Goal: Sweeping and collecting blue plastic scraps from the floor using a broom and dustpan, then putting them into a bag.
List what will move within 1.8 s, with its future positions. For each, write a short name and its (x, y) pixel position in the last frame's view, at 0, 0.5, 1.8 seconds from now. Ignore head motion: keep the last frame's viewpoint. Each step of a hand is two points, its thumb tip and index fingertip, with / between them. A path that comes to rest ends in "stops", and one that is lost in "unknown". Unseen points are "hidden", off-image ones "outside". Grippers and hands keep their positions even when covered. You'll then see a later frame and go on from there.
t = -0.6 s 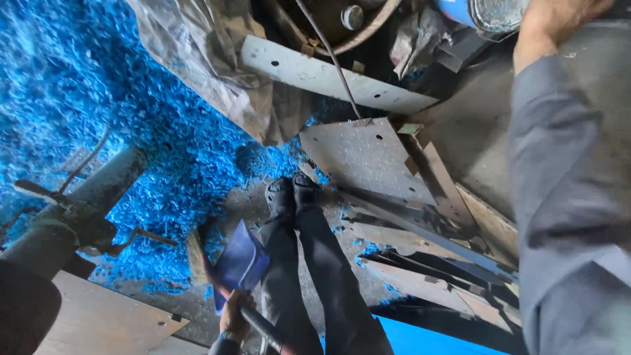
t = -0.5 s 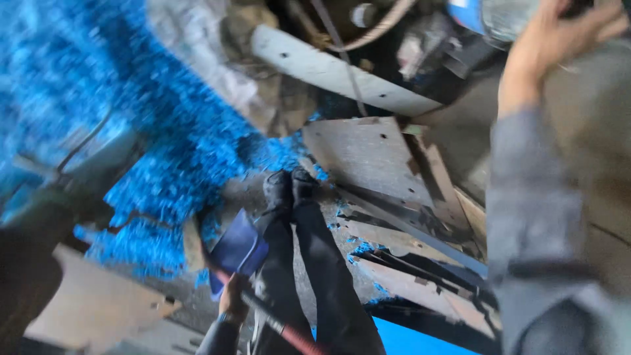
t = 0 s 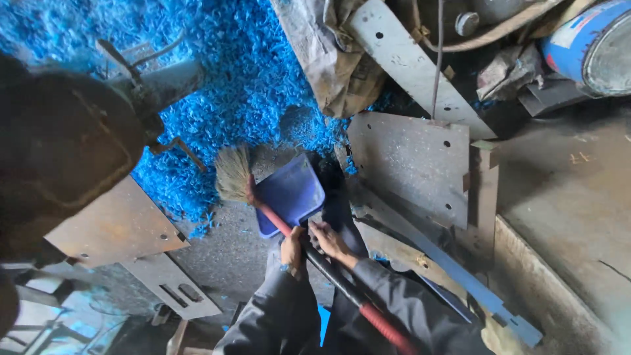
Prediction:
grass broom with red handle: (281, 226) (280, 243) (249, 197)
blue plastic dustpan: (290, 197) (309, 187) (227, 19)
left hand: (300, 227)/(303, 234) (298, 256)/(302, 259) (259, 213)/(260, 206)
right hand: (312, 225)/(311, 230) (321, 209)/(320, 213) (226, 12)/(228, 17)

